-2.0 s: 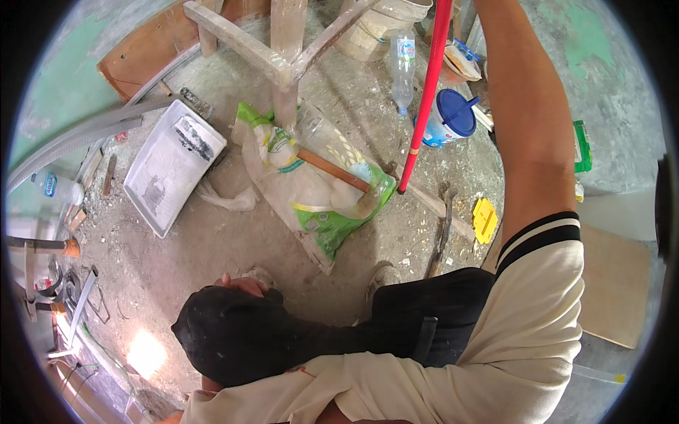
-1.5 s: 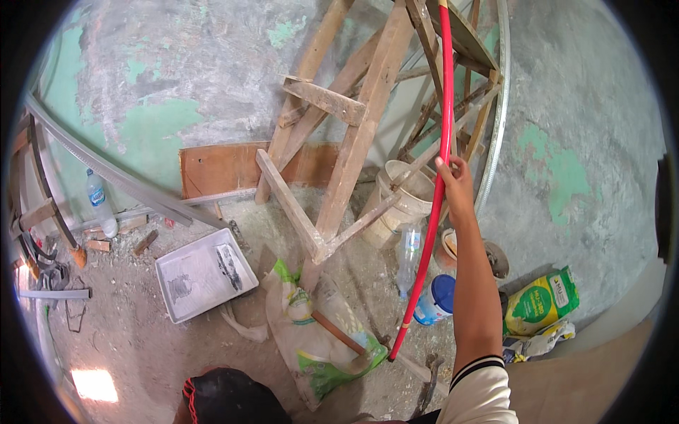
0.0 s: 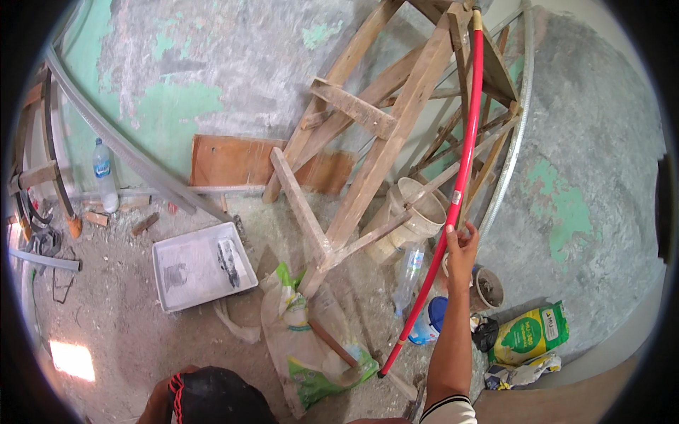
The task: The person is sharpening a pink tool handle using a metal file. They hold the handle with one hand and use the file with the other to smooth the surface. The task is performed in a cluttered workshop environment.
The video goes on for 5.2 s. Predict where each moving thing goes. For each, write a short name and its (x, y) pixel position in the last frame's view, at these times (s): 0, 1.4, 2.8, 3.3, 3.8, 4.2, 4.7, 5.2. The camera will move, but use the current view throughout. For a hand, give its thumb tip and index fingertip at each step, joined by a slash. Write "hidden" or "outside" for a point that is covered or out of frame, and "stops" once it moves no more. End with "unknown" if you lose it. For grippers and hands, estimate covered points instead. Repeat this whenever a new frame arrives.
long red pole: (458, 196) (419, 287) hidden hidden hidden hidden hidden hidden
white plastic paint tray: (204, 266) (175, 266) (128, 385) (124, 414) outside stops
left hand: (215, 371)/(221, 372) (146, 241)/(144, 232) outside outside outside outside outside outside
right hand: (453, 228)/(467, 223) (274, 332)/(275, 332) (235, 383)/(237, 377) (265, 372)/(258, 363) outside/(360, 420) (300, 423)/(319, 406) (344, 420)/(338, 396) (278, 339)/(276, 323)

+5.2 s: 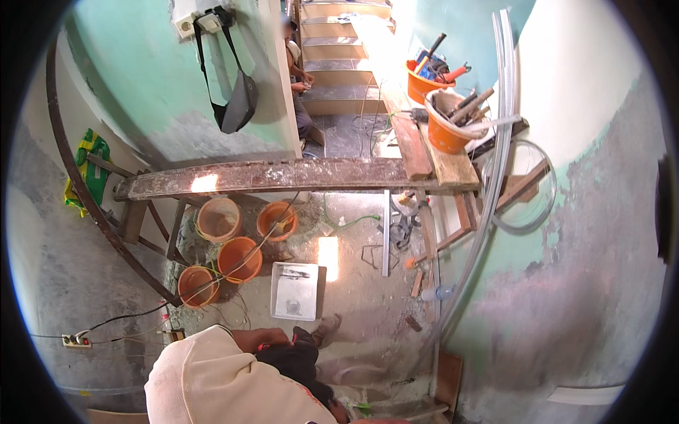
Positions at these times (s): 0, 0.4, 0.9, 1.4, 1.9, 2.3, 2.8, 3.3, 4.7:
printed paper receipt: hidden hidden hidden hidden hidden (314, 69) (314, 69) (314, 69) (321, 91)
left hand: (292, 347)/(286, 345) (295, 311)/(298, 305) (318, 290)/(312, 294) (313, 286)/(314, 288) (293, 292)/(288, 295) (283, 284)/(284, 286) (261, 230)/(266, 230) (285, 226)/(279, 225) (283, 231)/(276, 231)
right hand: (326, 400)/(333, 398) (375, 357)/(381, 356) (427, 308)/(428, 310) (400, 280)/(404, 282) (373, 234)/(375, 232) (347, 204)/(351, 207) (354, 151)/(355, 153) (401, 35)/(404, 32) (314, 93)/(323, 98)

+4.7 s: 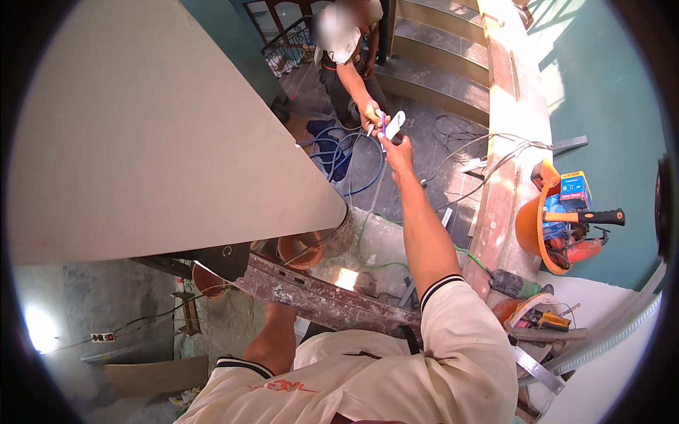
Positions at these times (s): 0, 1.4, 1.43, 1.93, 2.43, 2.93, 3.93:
printed paper receipt: (395, 125) (401, 267) (398, 269) (371, 279) (379, 295) (399, 293) (371, 336)
purple pen: (383, 126) (384, 267) (379, 274) (380, 286) (438, 278) (442, 276) (382, 326)
left hand: (290, 301)/(285, 291) (365, 275)/(362, 256) (370, 280)/(365, 258) (350, 287)/(343, 270) (361, 298)/(372, 278) (349, 321)/(353, 314) (362, 329)/(359, 315)
right hand: (380, 135)/(394, 136) (397, 283)/(395, 266) (395, 287)/(394, 269) (393, 307)/(400, 289) (411, 295)/(413, 281) (417, 291)/(421, 277) (380, 335)/(381, 324)

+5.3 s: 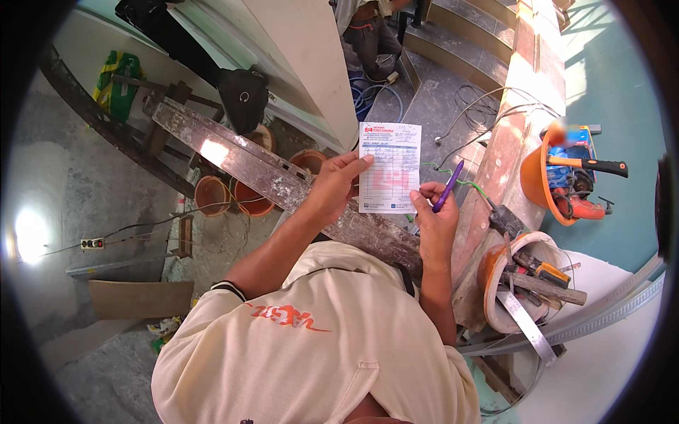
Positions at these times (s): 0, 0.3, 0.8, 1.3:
printed paper receipt: (389, 167) (389, 160) (388, 152) (392, 149)
purple pen: (448, 187) (518, 230) (536, 327) (542, 303)
left hand: (369, 156)/(380, 158) (370, 157)/(379, 154) (367, 146)/(379, 144) (373, 142)/(382, 140)
right hand: (415, 194)/(422, 188) (497, 235)/(474, 238) (529, 372)/(501, 406) (549, 343)/(514, 383)

